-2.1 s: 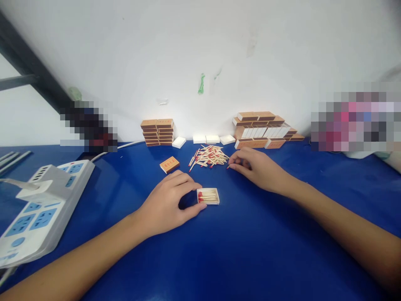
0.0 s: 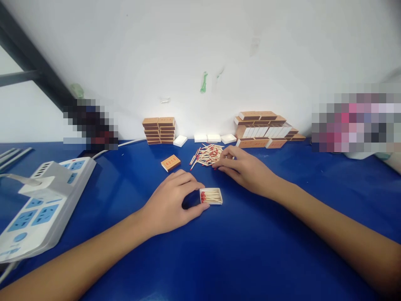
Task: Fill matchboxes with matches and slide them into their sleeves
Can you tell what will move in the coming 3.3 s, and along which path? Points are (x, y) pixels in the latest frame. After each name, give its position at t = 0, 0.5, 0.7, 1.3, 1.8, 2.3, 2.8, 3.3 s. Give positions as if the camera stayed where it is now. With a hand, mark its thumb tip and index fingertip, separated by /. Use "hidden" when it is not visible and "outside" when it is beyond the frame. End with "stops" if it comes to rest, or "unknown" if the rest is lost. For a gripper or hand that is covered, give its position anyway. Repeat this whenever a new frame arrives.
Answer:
red-tipped wooden match: hidden (219, 164) (211, 187) (211, 191) hidden hidden hidden hidden
right hand: (222, 166)/(214, 168) (222, 165)/(220, 169) (214, 183)/(214, 188) (221, 198)/(229, 199) (215, 196)/(217, 199) (213, 198)/(214, 200) (216, 195)/(213, 197) (236, 190)/(238, 191)

